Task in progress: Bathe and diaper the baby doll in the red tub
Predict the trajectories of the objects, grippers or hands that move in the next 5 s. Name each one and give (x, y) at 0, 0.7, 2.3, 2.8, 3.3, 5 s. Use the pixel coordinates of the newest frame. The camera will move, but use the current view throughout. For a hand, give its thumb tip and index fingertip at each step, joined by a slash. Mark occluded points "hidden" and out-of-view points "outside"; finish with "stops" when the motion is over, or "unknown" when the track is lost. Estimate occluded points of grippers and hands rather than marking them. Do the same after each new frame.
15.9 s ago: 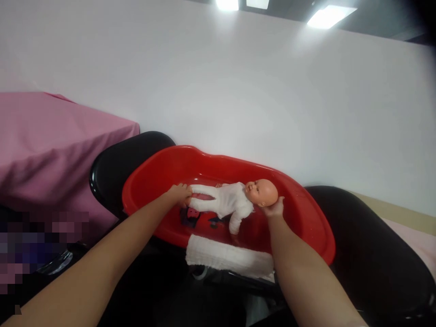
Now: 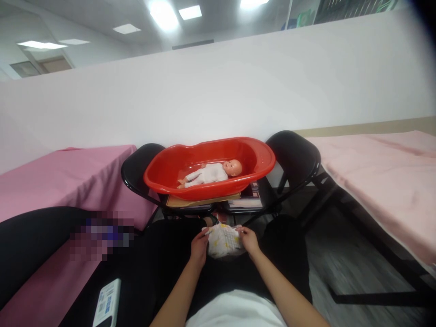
left hand: (210, 236)/(208, 229) (210, 240)/(205, 227) (210, 239)/(213, 235) (210, 247)/(212, 232) (212, 244)/(216, 235) (211, 239)/(215, 236)
right hand: (240, 232)/(236, 231) (242, 238)/(238, 225) (241, 236)/(236, 231) (242, 235)/(238, 226) (245, 233)/(242, 223) (250, 227)/(247, 222)

